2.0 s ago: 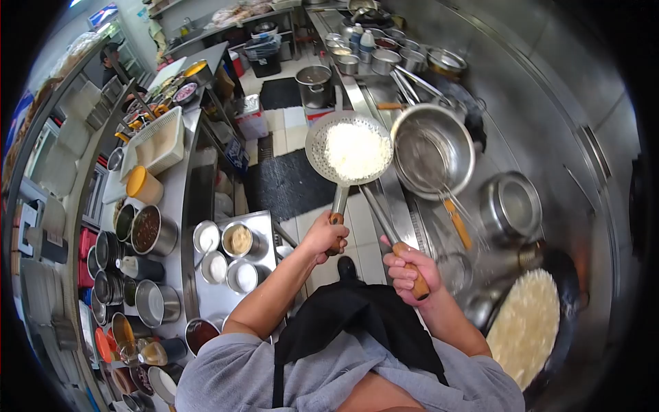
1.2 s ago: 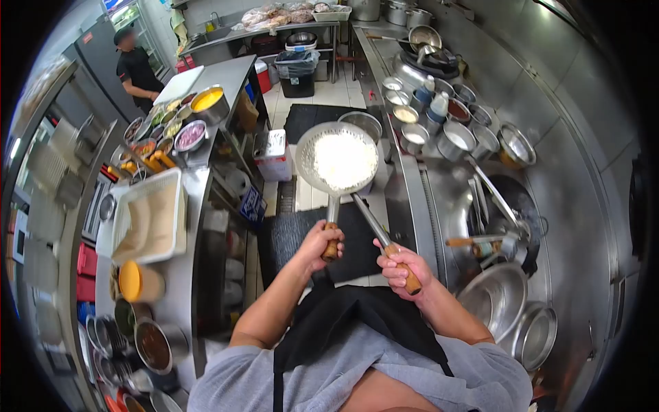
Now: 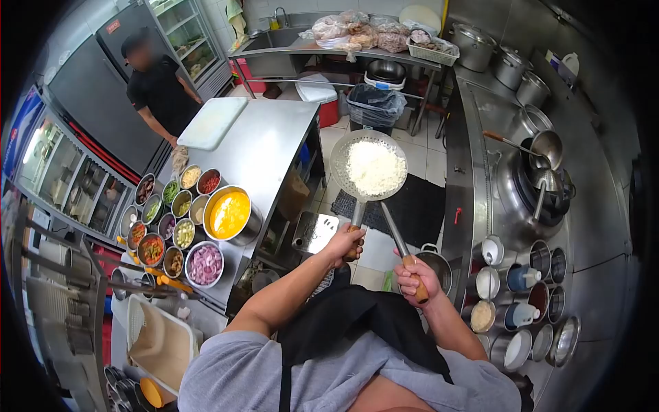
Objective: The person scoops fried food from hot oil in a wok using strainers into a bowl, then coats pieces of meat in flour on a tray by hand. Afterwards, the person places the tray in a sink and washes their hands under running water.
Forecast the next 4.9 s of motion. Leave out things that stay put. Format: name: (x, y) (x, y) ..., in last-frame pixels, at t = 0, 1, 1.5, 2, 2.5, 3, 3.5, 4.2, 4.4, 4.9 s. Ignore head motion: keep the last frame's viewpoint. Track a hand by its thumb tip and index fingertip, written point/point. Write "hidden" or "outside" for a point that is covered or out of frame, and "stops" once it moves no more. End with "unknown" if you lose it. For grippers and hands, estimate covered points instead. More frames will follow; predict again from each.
perforated metal skimmer with wooden handle: (368, 170) (362, 83) (354, 57) (307, 64) (285, 96) (285, 101) (288, 95) (290, 89) (286, 89) (284, 86)
long metal ladle with wooden handle: (391, 224) (383, 92) (375, 61) (329, 58) (310, 70) (312, 73) (310, 78) (303, 80) (304, 76) (312, 73)
left hand: (364, 232)/(359, 232) (373, 113)/(366, 113) (369, 79)/(365, 80) (330, 75)/(327, 78) (308, 97)/(297, 104) (308, 103)/(300, 108) (314, 96)/(302, 106) (316, 93)/(309, 98) (312, 90)/(308, 96) (310, 90)/(301, 96)
right hand: (410, 266)/(400, 250) (402, 106)/(393, 103) (394, 68)/(386, 68) (348, 59)/(343, 60) (332, 71)/(325, 73) (344, 67)/(333, 72) (337, 75)/(327, 77) (332, 80)/(320, 81) (339, 74)/(326, 75) (341, 71)/(328, 70)

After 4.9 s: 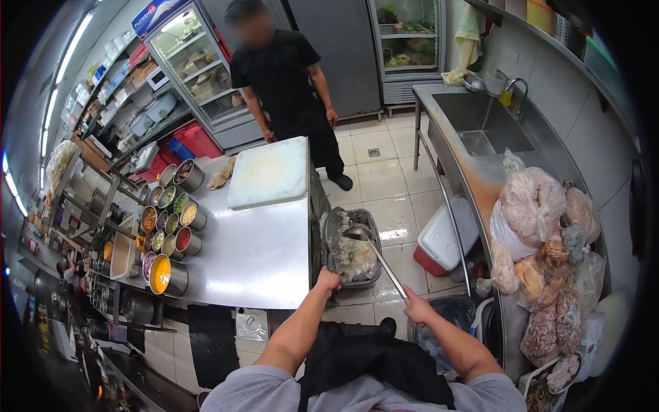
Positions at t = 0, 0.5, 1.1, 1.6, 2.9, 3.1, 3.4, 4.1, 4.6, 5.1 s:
perforated metal skimmer with wooden handle: (335, 235) (332, 234) (340, 240) (339, 246) (342, 241) (345, 228) (346, 217) (330, 215) (331, 220) (340, 219)
long metal ladle with wooden handle: (382, 261) (380, 274) (376, 268) (378, 269) (394, 253) (408, 255) (393, 248) (391, 261) (392, 274) (374, 258)
left hand: (341, 279)/(332, 268) (337, 275)/(330, 267) (340, 288)/(327, 272) (345, 288)/(338, 279) (353, 282)/(342, 269) (342, 280)/(336, 267) (341, 279)/(338, 266) (327, 271)/(321, 257) (328, 277)/(322, 262) (339, 273)/(335, 264)
right hand: (407, 308)/(405, 283) (420, 316)/(410, 296) (390, 317)/(392, 292) (400, 312)/(397, 288) (395, 294)/(402, 273) (423, 329)/(429, 306) (418, 315)/(424, 293) (423, 314)/(420, 292) (430, 321)/(426, 301) (406, 317)/(402, 294)

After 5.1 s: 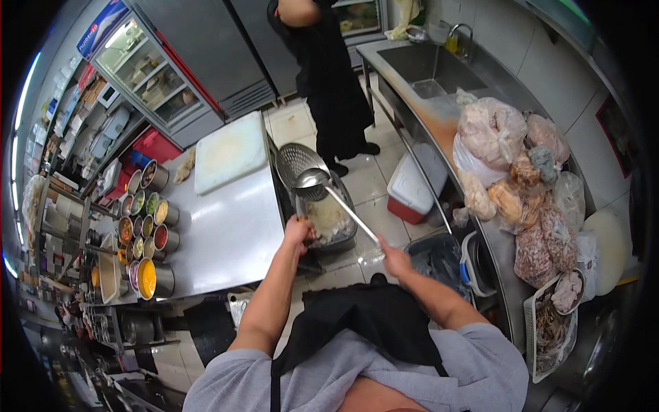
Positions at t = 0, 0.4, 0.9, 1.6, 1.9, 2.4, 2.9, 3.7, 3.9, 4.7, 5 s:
perforated metal skimmer with wooden handle: (302, 173) (302, 178) (298, 176) (286, 159) (292, 162) (285, 174) (283, 168) (313, 233) (309, 250) (199, 355) (214, 385)
long metal ladle with wooden handle: (343, 205) (347, 189) (349, 192) (355, 182) (330, 188) (348, 190) (379, 217) (396, 257) (402, 294) (409, 316) (405, 316)
left hand: (312, 225)/(307, 218) (306, 226)/(299, 218) (296, 234)/(291, 225) (274, 232)/(269, 207) (285, 229)/(280, 208) (290, 230)/(282, 214) (296, 225)/(285, 209) (320, 292)/(300, 269) (309, 319)/(293, 292) (238, 383)/(238, 383) (248, 394)/(248, 397)
right hand: (389, 258)/(380, 236) (391, 241)/(381, 218) (403, 247)/(394, 222) (432, 211)/(412, 197) (390, 237)/(376, 217) (394, 246)/(387, 222) (423, 264)/(414, 242) (399, 294)/(403, 284) (399, 323)/(405, 316) (409, 356)/(412, 354) (410, 356)/(414, 354)

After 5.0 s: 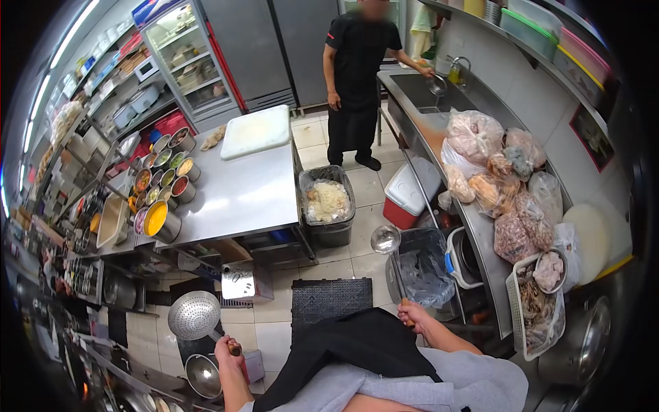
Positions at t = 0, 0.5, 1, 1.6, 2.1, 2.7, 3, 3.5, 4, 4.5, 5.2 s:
perforated metal skimmer with wooden handle: (196, 317) (197, 334) (189, 332) (186, 324) (180, 346) (166, 334) (156, 326) (124, 321) (110, 322) (115, 339) (98, 319)
long metal ladle with wooden handle: (393, 266) (389, 243) (382, 261) (376, 264) (328, 278) (200, 288) (173, 278) (175, 258) (157, 255) (135, 271) (101, 280)
left hand: (227, 336)/(227, 338) (228, 350)/(228, 352) (221, 347)/(220, 349) (219, 343)/(218, 346) (211, 354)/(211, 356) (193, 347)/(192, 349) (181, 338)/(180, 339) (146, 325)/(145, 327) (132, 326)/(132, 328) (131, 337)/(131, 338) (109, 324)/(108, 325)
right hand: (397, 308)/(401, 307) (396, 286)/(399, 283) (388, 295)/(389, 294) (381, 291)/(382, 289) (347, 293)/(352, 292) (222, 293)/(226, 294) (197, 285)/(200, 285) (198, 263)/(200, 262) (177, 257)/(180, 256) (148, 272)/(150, 272) (108, 283)/(109, 282)

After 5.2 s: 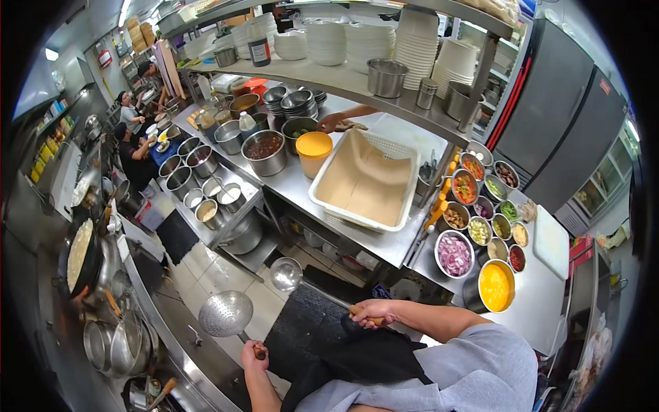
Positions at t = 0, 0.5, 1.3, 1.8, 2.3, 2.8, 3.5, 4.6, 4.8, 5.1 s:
perforated metal skimmer with wooden handle: (227, 315) (187, 286) (199, 254) (198, 256) (168, 266) (167, 279) (124, 291) (109, 288) (113, 293) (108, 282)
long metal ladle with wooden handle: (319, 293) (300, 242) (323, 237) (326, 250) (304, 256) (269, 266) (158, 266) (108, 214) (106, 206) (109, 188)
left hand: (255, 341)/(252, 343) (218, 311)/(218, 314) (223, 279)/(222, 281) (220, 283)/(222, 289) (197, 292)/(201, 297) (193, 310)/(197, 316) (164, 328)/(158, 327) (129, 279)/(130, 280) (137, 288)/(137, 292) (126, 283)/(120, 287)
right hand: (353, 320)/(353, 318) (321, 271)/(325, 270) (335, 266)/(341, 266) (334, 277)/(343, 277) (328, 283)/(332, 283) (304, 291)/(310, 290) (229, 293)/(227, 290) (137, 227)/(139, 228) (133, 220)/(136, 221) (134, 206)/(136, 206)

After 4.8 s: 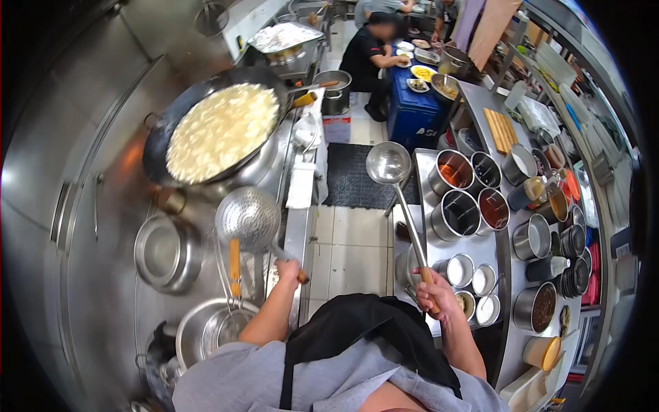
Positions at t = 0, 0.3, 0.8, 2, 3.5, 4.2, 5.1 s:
long metal ladle with wooden handle: (407, 214) (409, 179) (377, 91) (310, 102) stops
left hand: (296, 261)/(288, 258) (288, 254)/(273, 244) (349, 141)/(344, 130) (332, 51)/(330, 52) (354, 37)/(353, 41) (371, 54)/(365, 54) (339, 159)/(332, 165)
right hand: (422, 285)/(417, 273) (430, 239)/(426, 229) (413, 120)/(407, 116) (364, 40)/(359, 36) (416, 63)/(414, 65) (374, 41)/(365, 47) (341, 68)/(334, 77)

